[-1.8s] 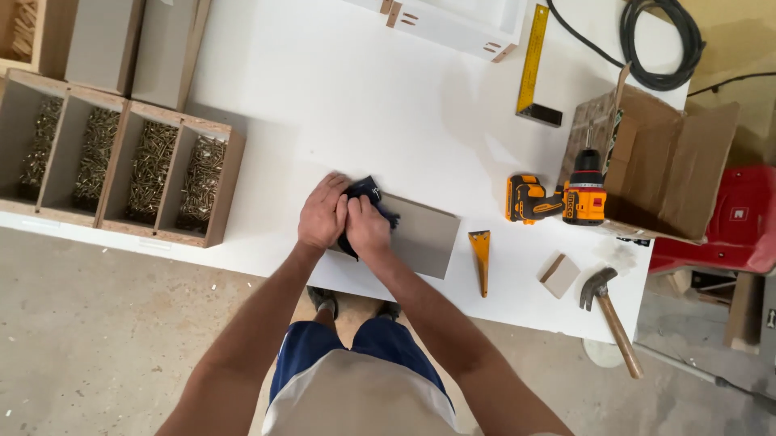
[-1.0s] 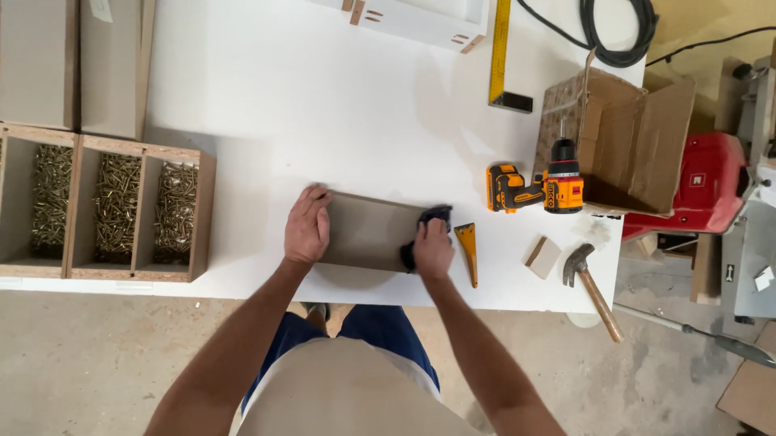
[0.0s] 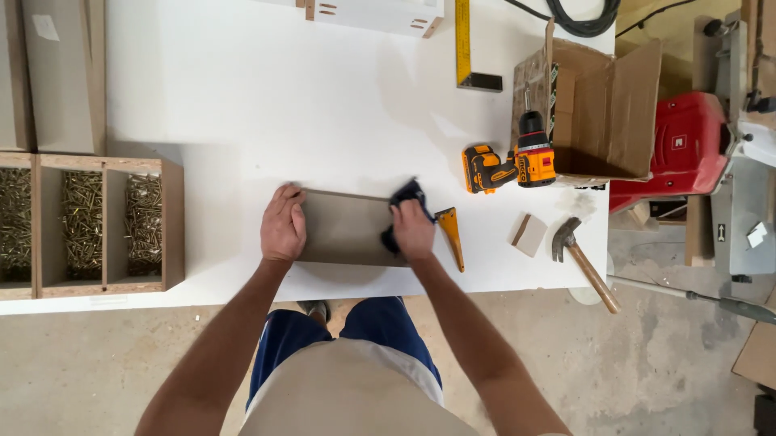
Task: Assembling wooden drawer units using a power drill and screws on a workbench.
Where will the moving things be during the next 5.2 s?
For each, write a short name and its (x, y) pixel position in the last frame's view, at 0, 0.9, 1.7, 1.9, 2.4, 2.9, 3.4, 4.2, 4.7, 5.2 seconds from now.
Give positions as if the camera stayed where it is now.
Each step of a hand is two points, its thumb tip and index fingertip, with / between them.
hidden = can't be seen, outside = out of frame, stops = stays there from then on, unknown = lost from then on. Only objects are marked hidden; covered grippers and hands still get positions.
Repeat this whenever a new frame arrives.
dark navy cloth: (406, 214) (374, 248) (306, 235) (345, 238) (372, 233) (370, 238) (349, 245) (297, 277) (307, 273) (379, 245)
left hand: (296, 206)/(304, 197) (390, 249)/(389, 231) (345, 231)/(329, 200) (373, 236)/(357, 204) (393, 241)/(392, 208) (397, 240)/(392, 210) (374, 250)/(366, 220) (326, 258)/(305, 235) (335, 257)/(312, 235) (395, 244)/(393, 216)
right hand: (388, 210)/(398, 212) (403, 210)/(396, 217) (400, 219)/(397, 223) (399, 219)/(397, 222) (407, 218)/(401, 221) (413, 216)/(405, 219) (411, 215)/(404, 219) (406, 216)/(402, 217) (402, 217)/(399, 218) (419, 211)/(408, 217)

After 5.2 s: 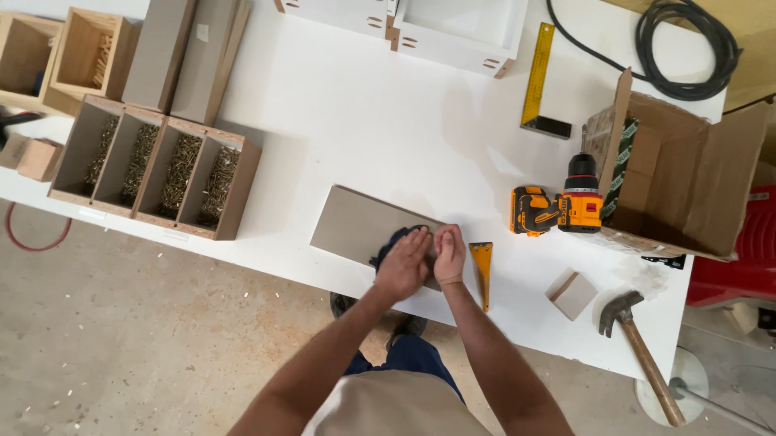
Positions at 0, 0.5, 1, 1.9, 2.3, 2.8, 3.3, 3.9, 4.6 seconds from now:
grey rectangular wooden panel: (383, 237) (385, 238) (387, 238) (393, 237) (389, 233) (403, 222) (412, 223) (422, 230) (430, 189)
dark navy cloth: (398, 248) (408, 255) (392, 243) (543, 277) (553, 302) stops
left hand: (421, 260)/(426, 231) (422, 254)/(424, 225) (347, 212)/(356, 194) (341, 207)/(345, 193) (333, 211)/(328, 202) (319, 211)/(313, 185) (284, 208)/(275, 174) (409, 262)/(341, 180) (396, 242)/(406, 228)
right hand: (450, 232)/(439, 236) (448, 230)/(437, 236) (370, 243)/(382, 235) (527, 280)/(537, 272) (439, 260)/(453, 252) (486, 252)/(492, 239) (532, 258)/(545, 248) (532, 271)/(518, 262) (516, 322)/(515, 265)

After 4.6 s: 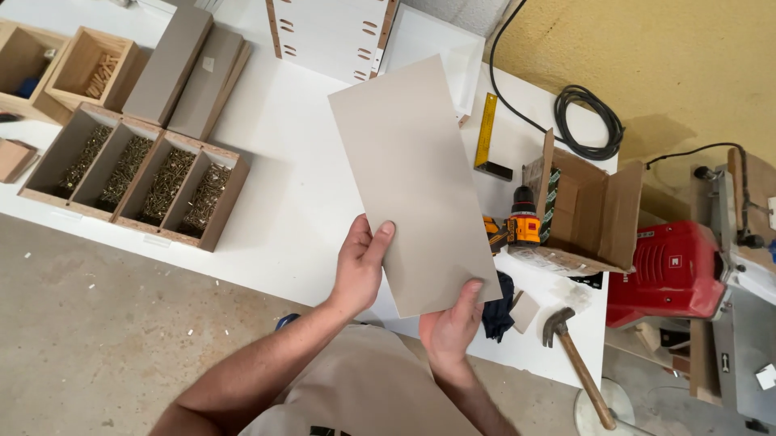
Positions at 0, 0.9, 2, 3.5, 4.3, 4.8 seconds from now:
grey rectangular wooden panel: (415, 188) (420, 194) (392, 252) (399, 260) (396, 263) (391, 263)
dark navy cloth: (498, 309) (498, 309) (509, 307) (430, 281) (427, 268) (431, 271)
left hand: (388, 227)/(393, 221) (403, 245)/(401, 224) (368, 229)/(381, 228) (371, 245)/(382, 250) stops
right hand: (482, 284)/(476, 251) (483, 282)/(473, 251) (522, 285)/(518, 286) (362, 305)/(363, 311) (368, 299)/(362, 302) (386, 284)/(383, 294)

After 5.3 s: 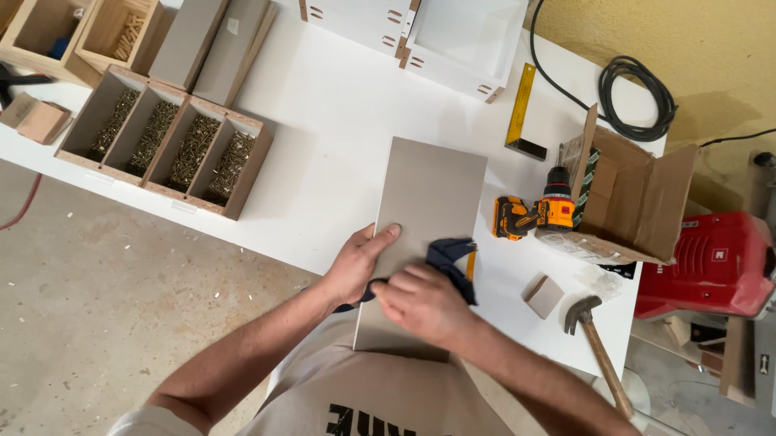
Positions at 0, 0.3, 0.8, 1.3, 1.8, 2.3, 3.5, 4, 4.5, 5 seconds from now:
grey rectangular wooden panel: (421, 248) (419, 242) (404, 245) (388, 237) (475, 274) (532, 291) (380, 212) stops
dark navy cloth: (447, 266) (441, 275) (492, 260) (521, 289) hidden hidden (517, 288) stops
claw hammer with wooden handle: (597, 346) (597, 346) (597, 346) (597, 346) (597, 346) (597, 346) (597, 346) (597, 346) (590, 329) (479, 307)
left hand: (392, 226)/(397, 236) (392, 228)/(400, 237) (378, 226)/(387, 232) (385, 244)/(377, 229) (437, 273)/(477, 272) (365, 278)/(353, 239) (267, 348)/(261, 353) (317, 315)/(302, 321) (334, 279)/(326, 286) (120, 178)/(130, 181)
right hand: (383, 285)/(382, 292) (377, 297)/(377, 297) (442, 271)/(436, 266) (510, 288)/(531, 268) (547, 290)/(536, 280) (617, 330)/(587, 303) (437, 209)/(445, 220) (494, 281)/(491, 285) (582, 333)/(589, 334) (478, 314)/(470, 315)

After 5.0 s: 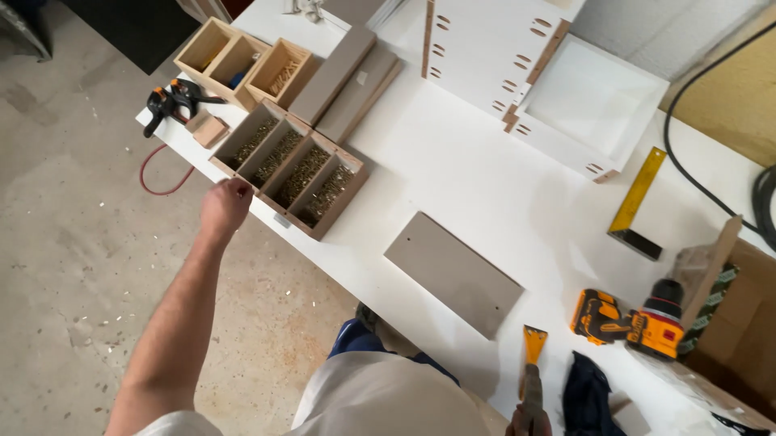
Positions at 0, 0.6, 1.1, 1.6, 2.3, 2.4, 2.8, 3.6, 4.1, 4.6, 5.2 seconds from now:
claw hammer with wooden handle: (531, 406) (454, 354) (457, 361) (456, 354) (541, 287) (542, 288) (535, 293) stops
small wooden dowel: hidden hidden hidden hidden (393, 247) (404, 259) (433, 277) (408, 239) stops
small wooden dowel: hidden hidden hidden hidden hidden hidden hidden (364, 270) (364, 263) (402, 292) (495, 306)
left hand: (243, 190)/(250, 193) (265, 85)/(268, 77) (280, 84)/(284, 87) (283, 80)/(272, 84) (389, 243)/(389, 237) (399, 254)/(400, 249) (427, 272)/(426, 267) (366, 277)/(367, 271) (363, 270)/(366, 266) (398, 294)/(399, 291) (435, 280)/(435, 277)
right hand: (528, 413)/(518, 410) (445, 348)/(445, 354) (448, 359)/(451, 358) (448, 349)/(452, 345) (540, 276)/(553, 276) (543, 275)/(555, 276) (493, 267)/(500, 261) (409, 238)/(411, 239) (407, 243)/(412, 245) (401, 295)/(400, 289) (494, 305)/(496, 305)

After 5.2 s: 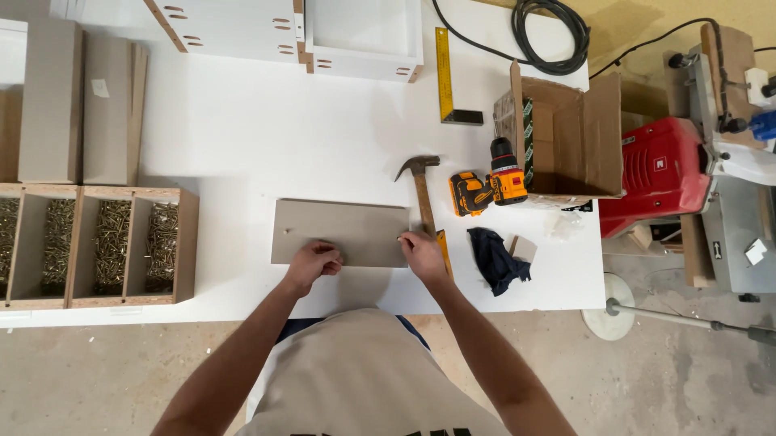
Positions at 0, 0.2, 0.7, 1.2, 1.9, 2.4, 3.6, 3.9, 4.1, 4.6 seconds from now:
small wooden dowel: (400, 239) (401, 241) (398, 241) (399, 236) (393, 236) hidden (375, 237) stops
left hand: (339, 254)/(337, 250) (339, 255)/(335, 250) (339, 255)/(336, 251) (286, 226)/(278, 236) (278, 232)/(275, 241) (255, 257)/(256, 249) outside outside outside outside
right hand: (399, 238)/(400, 236) (400, 240)/(401, 240) (399, 238)/(401, 244) (400, 236)/(402, 240) (391, 236)/(397, 237) (357, 251)/(362, 260) (357, 283)/(362, 293) (335, 273)/(347, 291) (313, 256)/(332, 270) (295, 240)/(313, 257)

